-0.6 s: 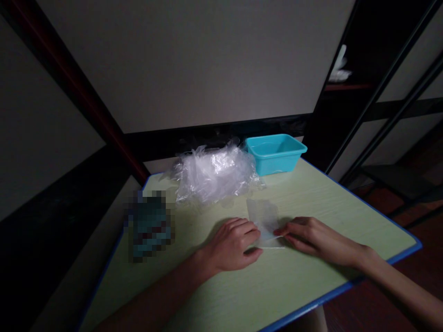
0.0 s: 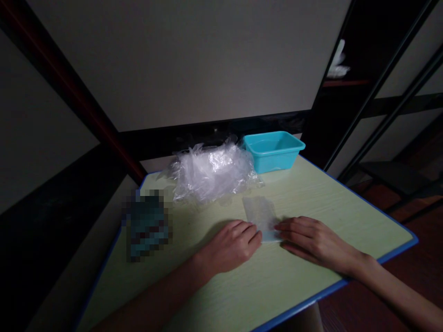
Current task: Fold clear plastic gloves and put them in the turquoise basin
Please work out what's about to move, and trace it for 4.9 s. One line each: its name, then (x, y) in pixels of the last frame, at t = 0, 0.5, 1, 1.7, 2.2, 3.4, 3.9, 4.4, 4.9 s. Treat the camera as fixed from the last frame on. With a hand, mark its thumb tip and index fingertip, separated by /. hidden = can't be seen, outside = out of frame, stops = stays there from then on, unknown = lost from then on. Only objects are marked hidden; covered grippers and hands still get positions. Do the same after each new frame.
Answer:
folded clear plastic glove: (262, 220) (261, 220) (261, 220) (261, 218) (261, 213) (258, 208) (259, 208) (255, 208) (254, 208)
left hand: (256, 242)/(260, 239) (257, 240)/(260, 239) (257, 240)/(257, 240) (256, 237)/(257, 241) (252, 229)/(253, 220) (249, 217)/(241, 193) (249, 216)/(241, 192) (248, 215)/(241, 192) (246, 213)/(242, 193)
right hand: (285, 248)/(278, 241) (286, 244)/(279, 244) (283, 242)/(275, 239) (279, 238)/(271, 237) (272, 214)/(278, 221) (265, 202)/(265, 197) (268, 201)/(266, 197) (256, 221)/(251, 201) (252, 233)/(250, 201)

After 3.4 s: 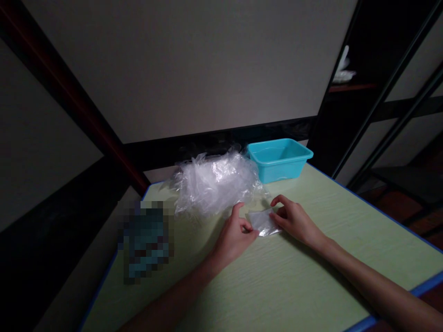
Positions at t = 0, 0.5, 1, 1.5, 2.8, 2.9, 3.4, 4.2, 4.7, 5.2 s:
left hand: (255, 232)/(245, 204) (255, 231)/(245, 204) (253, 229)/(246, 203) (252, 227)/(247, 205) (265, 242)/(267, 220) (265, 242)/(266, 219) (266, 245)/(262, 217) (266, 248)/(258, 215) (268, 249)/(260, 218) (257, 238)/(256, 212)
right hand: (272, 215)/(271, 209) (275, 214)/(273, 210) (263, 237)/(257, 215) (259, 251)/(255, 214) unknown

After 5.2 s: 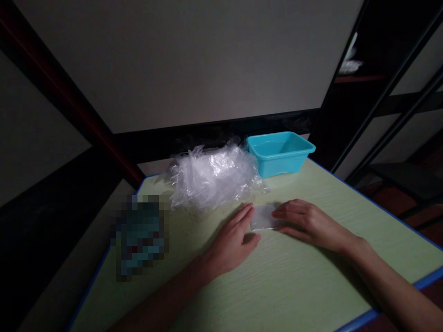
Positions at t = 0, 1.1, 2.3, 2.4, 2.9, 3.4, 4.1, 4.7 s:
left hand: (255, 234)/(254, 208) (257, 231)/(260, 215) (252, 217)/(249, 227) (252, 217)/(248, 227) (251, 216)/(248, 225) (252, 218)/(244, 211) (254, 222)/(259, 213) (254, 223)/(257, 201)
right hand: (279, 232)/(268, 218) (276, 221)/(267, 218) (278, 204)/(276, 208) (279, 202)/(278, 204) (265, 220)/(260, 212) (265, 220)/(261, 212) (263, 221)/(256, 207) (263, 220)/(258, 207)

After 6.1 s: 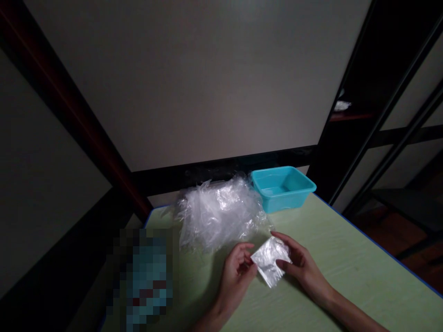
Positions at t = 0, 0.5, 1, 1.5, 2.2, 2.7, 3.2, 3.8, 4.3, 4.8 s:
folded clear plastic glove: (271, 260) (267, 272) (268, 267) (284, 235) (280, 241) (296, 231) (284, 191) (279, 194) (277, 193) (274, 196)
turquoise plastic basin: (282, 188) (282, 188) (282, 188) (282, 188) (281, 187) (290, 195) (291, 198) (291, 197) (290, 195) (290, 193)
left hand: (260, 264)/(254, 248) (259, 258)/(260, 258) (259, 256)/(256, 258) (267, 215)/(262, 214) (270, 190)/(262, 194) (270, 208)/(266, 206) (269, 213)/(263, 208) (268, 212)/(263, 208) (268, 209)/(263, 206) (267, 207)/(261, 205)
right hand: (277, 260)/(273, 234) (280, 282)/(268, 275) (269, 245)/(264, 253) (286, 224)/(282, 232) (281, 231)/(281, 243) (294, 223)/(293, 234) (273, 191)/(273, 195) (262, 198)/(258, 194) (267, 195)/(260, 194) (262, 196)/(258, 190)

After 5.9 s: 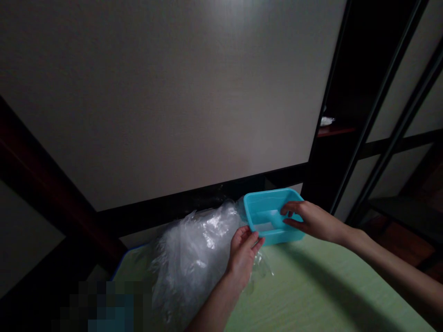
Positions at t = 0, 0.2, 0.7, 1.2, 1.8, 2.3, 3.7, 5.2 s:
clear plastic glove: hidden hidden hidden hidden (238, 261) (235, 263) (275, 293) outside
left hand: (260, 232)/(253, 230) (257, 231)/(253, 228) (260, 293)/(258, 281) outside outside (231, 328)/(232, 303) (232, 305)/(226, 288) outside
right hand: (284, 220)/(281, 218) (295, 221)/(291, 220) (305, 261)/(299, 255) (243, 294)/(235, 267) (238, 296)/(230, 266) (248, 282)/(241, 270) (278, 257)/(277, 248) (272, 324)/(249, 268)

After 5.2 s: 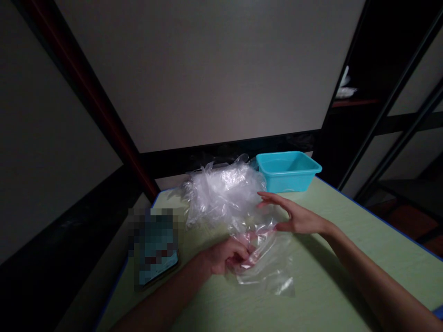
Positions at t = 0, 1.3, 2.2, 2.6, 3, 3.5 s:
clear plastic glove: (264, 256) (291, 254) (295, 263) (289, 256) (288, 264) (313, 284)
left hand: (248, 260)/(268, 241) (266, 256)/(272, 262) (281, 311)/(295, 269) (276, 301)/(291, 261) (274, 315)/(292, 273) outside/(298, 281)
right hand: (273, 227)/(258, 194) (288, 196)/(280, 195) (298, 204)/(295, 200) (313, 227)/(311, 232) (285, 265)/(272, 234) (287, 243)/(271, 223)

